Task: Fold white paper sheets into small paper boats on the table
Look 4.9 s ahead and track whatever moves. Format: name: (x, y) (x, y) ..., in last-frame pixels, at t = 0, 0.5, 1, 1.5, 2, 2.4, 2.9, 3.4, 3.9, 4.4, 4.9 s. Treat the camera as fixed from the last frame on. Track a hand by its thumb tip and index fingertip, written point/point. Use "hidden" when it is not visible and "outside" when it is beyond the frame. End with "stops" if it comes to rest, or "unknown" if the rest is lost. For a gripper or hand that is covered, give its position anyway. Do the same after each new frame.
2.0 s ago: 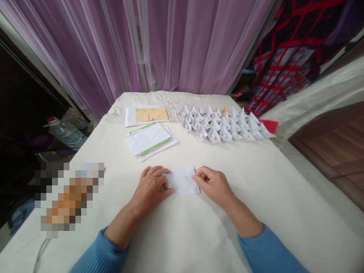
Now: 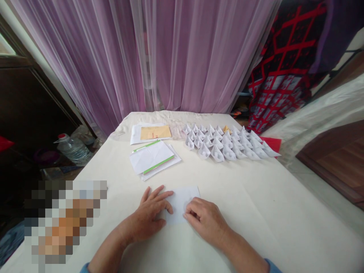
folded white paper sheet: (181, 205) (180, 204) (179, 203) (179, 205) (184, 206) (182, 208) (183, 203) (186, 203) (190, 192) (186, 198) (181, 201)
left hand: (159, 223)/(170, 217) (170, 222)/(170, 211) (168, 222)/(173, 192) (163, 219)/(171, 194) (182, 215)/(186, 196) (178, 219)/(179, 195) (171, 222)/(170, 188) (176, 216)/(180, 194) (182, 217)/(185, 192) (173, 212)/(185, 203) (178, 212)/(183, 211)
right hand: (189, 214)/(189, 219) (189, 214)/(189, 220) (172, 242)/(172, 204) (181, 224)/(182, 196) (183, 220)/(183, 196) (186, 224)/(186, 196) (195, 198)/(192, 184) (191, 196)/(190, 185) (192, 188)/(194, 186) (203, 212)/(193, 194) (196, 204)/(192, 207)

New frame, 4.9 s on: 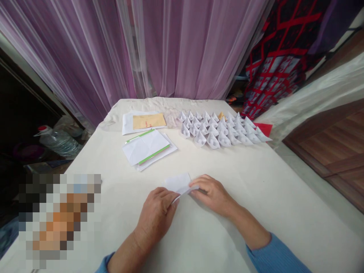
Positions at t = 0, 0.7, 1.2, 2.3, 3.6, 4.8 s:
left hand: (176, 199)/(181, 198) (179, 204)/(182, 186) (191, 218)/(187, 189) (192, 215)/(186, 187) (192, 209)/(185, 186) (188, 210)/(189, 191)
right hand: (193, 190)/(189, 193) (190, 183)/(193, 193) (190, 184)/(192, 192) (189, 182)/(191, 189) (193, 196)/(187, 190) (196, 199)/(192, 197)

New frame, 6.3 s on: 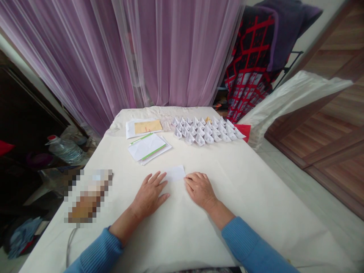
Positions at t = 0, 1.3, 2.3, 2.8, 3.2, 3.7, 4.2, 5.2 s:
left hand: (168, 193)/(168, 183) (162, 179)/(164, 172) (161, 178)/(163, 172) (164, 180)/(163, 171) (162, 181)/(163, 170) (164, 174)/(164, 173) (166, 180)/(166, 182) (165, 177)/(166, 177)
right hand: (187, 182)/(184, 182) (178, 177)/(178, 166) (177, 180)/(173, 169) (174, 193)/(172, 179) (183, 190)/(181, 178) (185, 188)/(183, 177) (184, 177)/(181, 168) (177, 177)/(174, 174)

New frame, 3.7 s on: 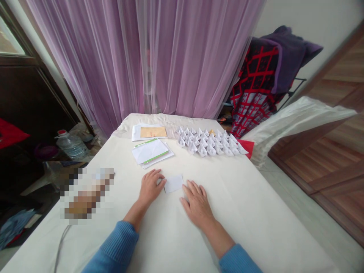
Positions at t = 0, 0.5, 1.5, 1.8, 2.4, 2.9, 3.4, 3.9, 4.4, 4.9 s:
folded white paper sheet: (173, 184) (173, 188) (168, 177) (172, 174) (175, 173) (172, 184) (169, 185) stops
left hand: (163, 181)/(164, 180) (165, 187)/(164, 189) (164, 183)/(165, 184) (167, 184)/(166, 173) (164, 181)/(164, 175) (168, 187)/(168, 175) (164, 191)/(167, 182) (168, 204)/(171, 197) (165, 199)/(167, 200) (163, 196)/(166, 187)
right hand: (184, 198)/(182, 186) (183, 186)/(181, 177) (176, 185)/(174, 182) (180, 182)/(178, 179) (185, 180)/(183, 172) (184, 182)/(179, 183) (177, 190)/(173, 186) (171, 202)/(168, 191) (177, 194)/(175, 186) (180, 193)/(176, 187)

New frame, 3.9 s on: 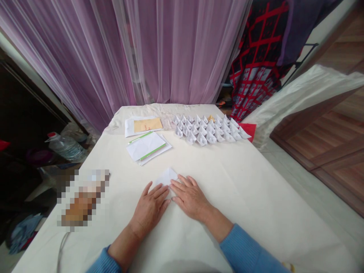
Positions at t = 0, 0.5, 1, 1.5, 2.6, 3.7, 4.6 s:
folded white paper sheet: (167, 182) (164, 181) (167, 180) (165, 174) (162, 177) (165, 174) (172, 179)
left hand: (169, 200)/(172, 192) (165, 195)/(168, 195) (164, 191)/(166, 182) (163, 184)/(165, 178) (161, 193)/(164, 189) (161, 177)/(157, 172) (176, 192)/(172, 174)
right hand: (173, 197)/(168, 186) (178, 188)/(175, 180) (181, 187)/(177, 180) (174, 186)/(172, 177) (170, 185)/(168, 174) (175, 181)/(175, 172) (182, 170)/(179, 167)

